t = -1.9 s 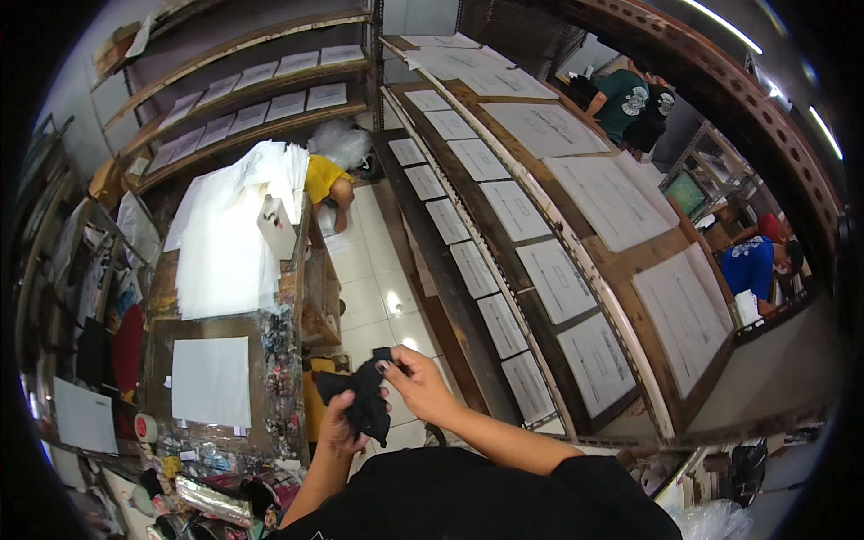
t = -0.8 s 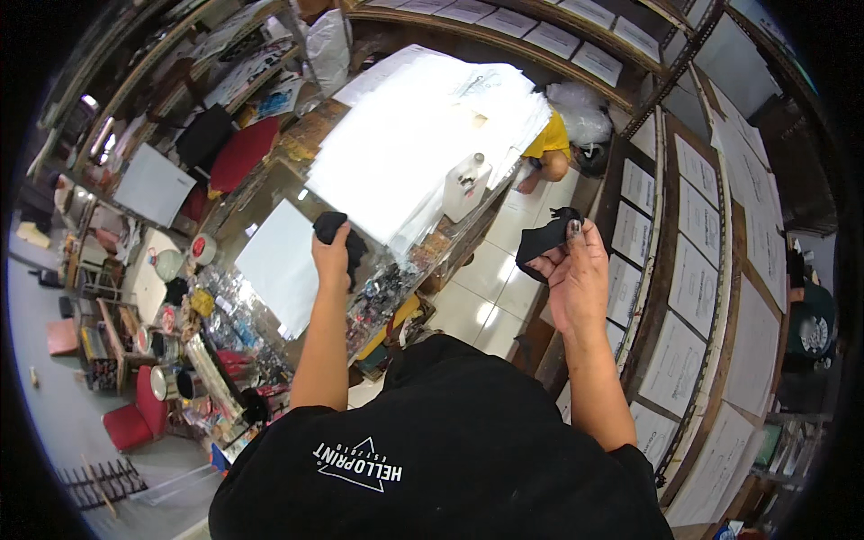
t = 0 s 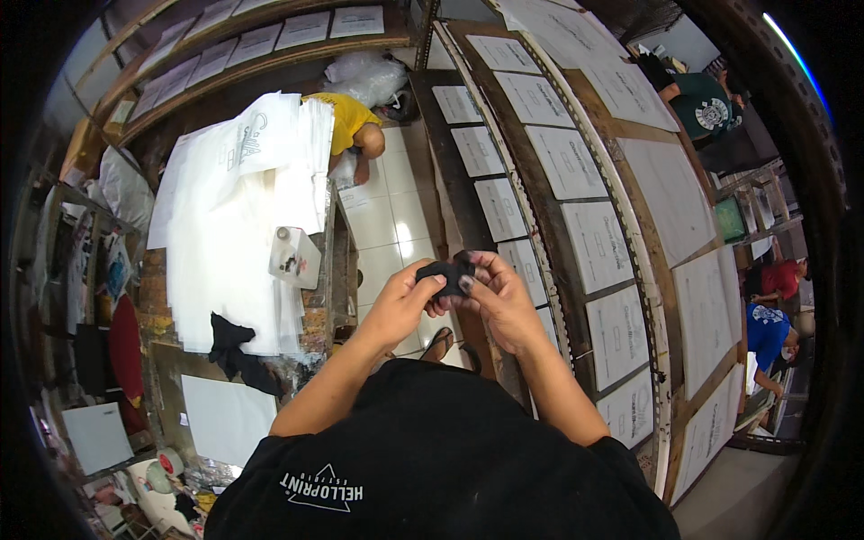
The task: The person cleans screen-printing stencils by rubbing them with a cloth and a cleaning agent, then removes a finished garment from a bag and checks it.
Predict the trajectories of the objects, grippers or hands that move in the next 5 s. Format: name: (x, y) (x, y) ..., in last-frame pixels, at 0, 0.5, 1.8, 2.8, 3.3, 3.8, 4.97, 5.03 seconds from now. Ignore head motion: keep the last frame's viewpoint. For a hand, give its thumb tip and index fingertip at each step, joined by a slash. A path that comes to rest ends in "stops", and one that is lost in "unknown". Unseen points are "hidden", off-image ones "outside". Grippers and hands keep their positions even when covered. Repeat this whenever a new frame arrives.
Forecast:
small black cloth scrap: (445, 275) (469, 264) (497, 240) (557, 308) (511, 293) (451, 283) (431, 254) (446, 257)
white plastic solvent bottle: (294, 258) (294, 258) (331, 243) (539, 284) (454, 261) (364, 279) (294, 253) (299, 250)
left hand: (440, 276)/(450, 281) (463, 271)/(457, 259) (338, 255)/(300, 231) (534, 306)/(565, 253) (489, 294)/(517, 244) (423, 295)/(431, 241) (313, 259)/(283, 258) (311, 257)/(280, 256)
right hand: (466, 281)/(462, 271) (476, 271)/(474, 251) (502, 251)/(503, 235) (563, 314)/(558, 303) (520, 296)/(512, 285) (460, 282)/(450, 278) (437, 247)/(426, 244) (456, 259)/(445, 254)

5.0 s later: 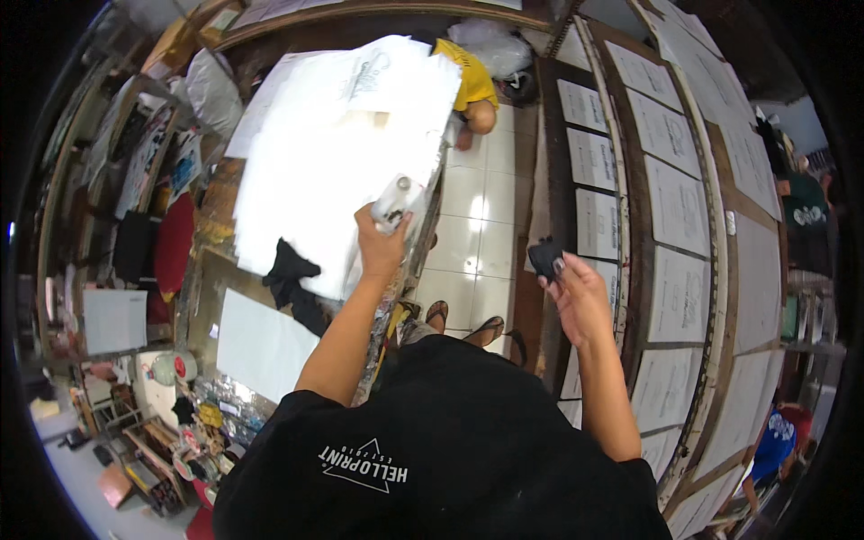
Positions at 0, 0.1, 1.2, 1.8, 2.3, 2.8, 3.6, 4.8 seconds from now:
small black cloth scrap: (544, 258) (556, 266) (720, 469) (757, 313) (725, 335) (729, 334) (735, 274) (757, 234)
left hand: (415, 216)/(382, 204) (412, 214)/(378, 201) (718, 285)/(743, 247) (709, 263)/(738, 221) (711, 265)/(738, 221) (710, 265)/(735, 222) (709, 264)/(731, 215) (723, 210)/(732, 197)
right hand: (553, 254)/(542, 246) (565, 271)/(555, 262) (720, 481)/(726, 469) (755, 336)/(759, 319) (728, 357)/(729, 344) (737, 345)/(733, 332) (744, 287)/(737, 277) (762, 242)/(761, 231)

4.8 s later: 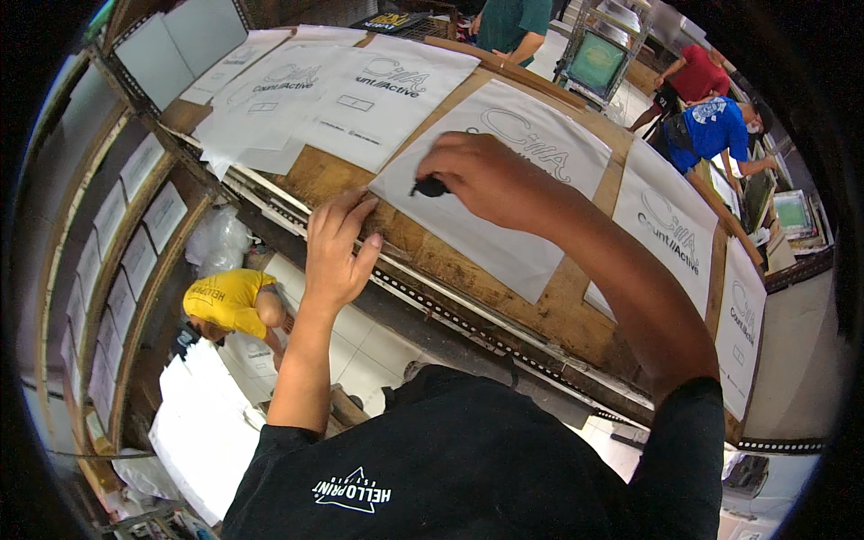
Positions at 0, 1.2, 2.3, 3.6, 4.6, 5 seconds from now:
small black cloth scrap: (431, 186) (408, 198) (444, 218) (605, 363) (636, 331) (633, 313)
white Count//Active printed bag: (502, 182) (502, 182) (502, 182) (479, 163) (469, 154) (506, 177)
left hand: (379, 234)/(370, 201) (388, 238)/(367, 203) (390, 236)/(368, 205) (470, 88)/(455, 81) (440, 77)/(424, 71) (455, 103)/(434, 80)
right hand: (447, 180)/(430, 176) (427, 193)/(413, 197) (461, 212)/(445, 217) (617, 369)/(613, 354) (649, 336)/(643, 320) (642, 316)/(646, 299)

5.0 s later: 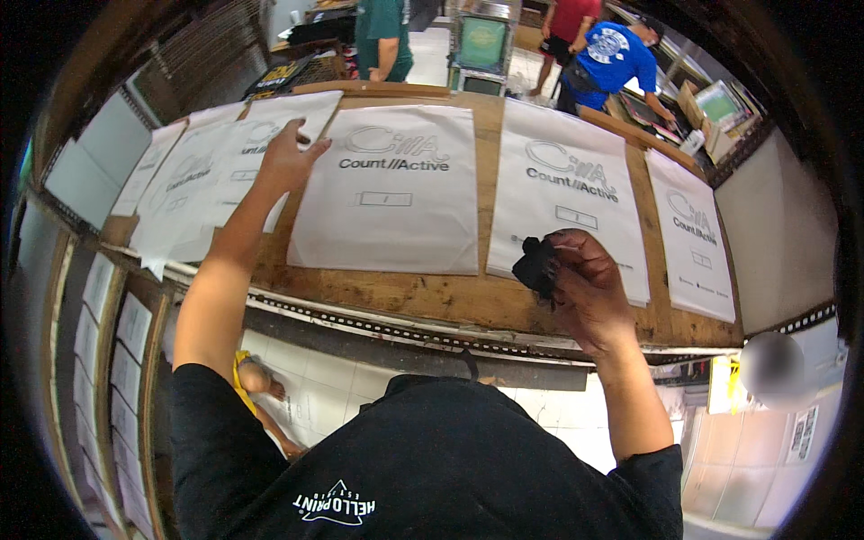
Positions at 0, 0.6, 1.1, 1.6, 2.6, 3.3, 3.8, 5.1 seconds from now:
small black cloth scrap: (536, 267) (373, 213) (343, 246) (369, 234) (294, 239) (435, 268) (297, 258) (503, 400)
left hand: (320, 143)/(300, 129) (305, 292)/(291, 265) (336, 313)/(298, 269) (345, 317)/(297, 270) (346, 323)/(291, 271) (345, 318)/(286, 272) (350, 313)/(290, 275) (303, 415)/(302, 375)
right hand: (549, 266)/(544, 248) (388, 230)/(371, 207) (361, 242)/(349, 237) (382, 229)/(371, 227) (305, 236)/(295, 234) (445, 257)/(432, 255) (307, 250)/(299, 251) (514, 397)/(493, 389)

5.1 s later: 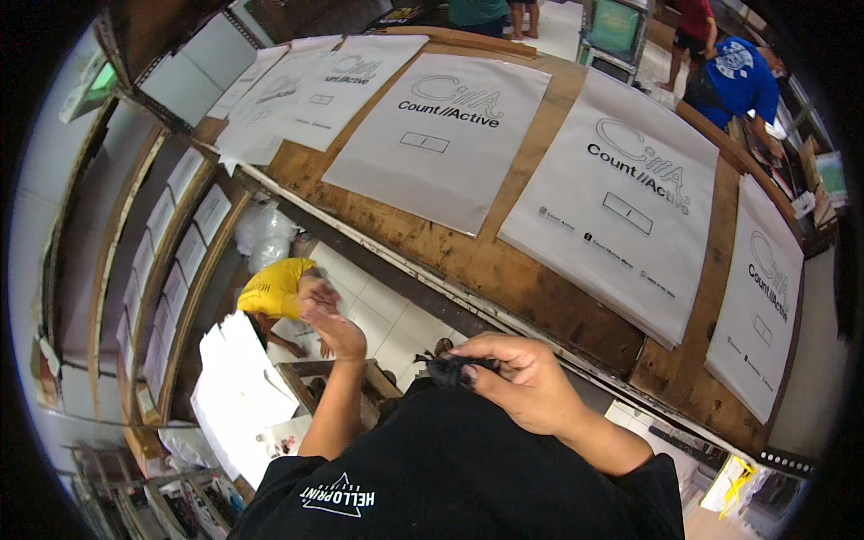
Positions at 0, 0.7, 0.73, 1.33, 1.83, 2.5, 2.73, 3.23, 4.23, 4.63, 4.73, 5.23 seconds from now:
small black cloth scrap: (451, 370) (277, 430) (270, 440) (279, 520) outside outside outside outside outside outside stops
large black rag: hidden (325, 508) (325, 508) (325, 508) (325, 508) (325, 508) (325, 508) (325, 508) (325, 508) (325, 508) (325, 508) (319, 537)
left hand: (301, 313)/(320, 281) (401, 436)/(412, 431) (398, 444)/(409, 438) (345, 505)/(343, 496) (342, 525)/(342, 521) outside outside outside outside outside outside outside
right hand: (464, 373)/(447, 354) (327, 382)/(319, 375) (319, 392)/(312, 387) (304, 477)/(297, 473) (337, 509)/(337, 506) (335, 531)/(335, 528) outside/(340, 535) outside/(373, 539) (357, 511)/(355, 507) (332, 498)/(321, 497) (333, 496)/(324, 493) (310, 524)/(303, 523)

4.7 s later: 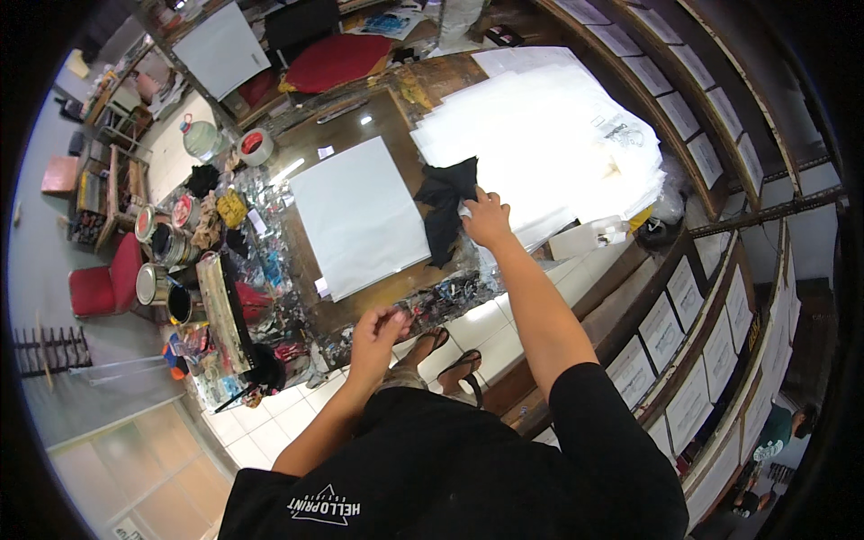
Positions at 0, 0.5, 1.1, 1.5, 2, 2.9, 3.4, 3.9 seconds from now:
large black rag: (447, 200) (448, 216) (499, 261) (491, 257) (472, 243) (598, 425) hidden hidden
small black cloth scrap: hidden hidden hidden hidden (520, 280) (602, 462) (608, 492) (642, 483)
left hand: (397, 313)/(398, 309) (412, 243)/(420, 245) (491, 249)/(494, 242) (476, 242)/(482, 239) (434, 189)/(432, 188) (604, 462)/(609, 448) (611, 486)/(608, 481) (641, 478)/(643, 473)
right hand: (464, 221)/(466, 205) (476, 215)/(476, 199) (509, 272)/(502, 269) (491, 275)/(500, 280) (519, 277)/(527, 284) (597, 465)/(604, 458) (609, 496)/(617, 495) (638, 491)/(649, 493)

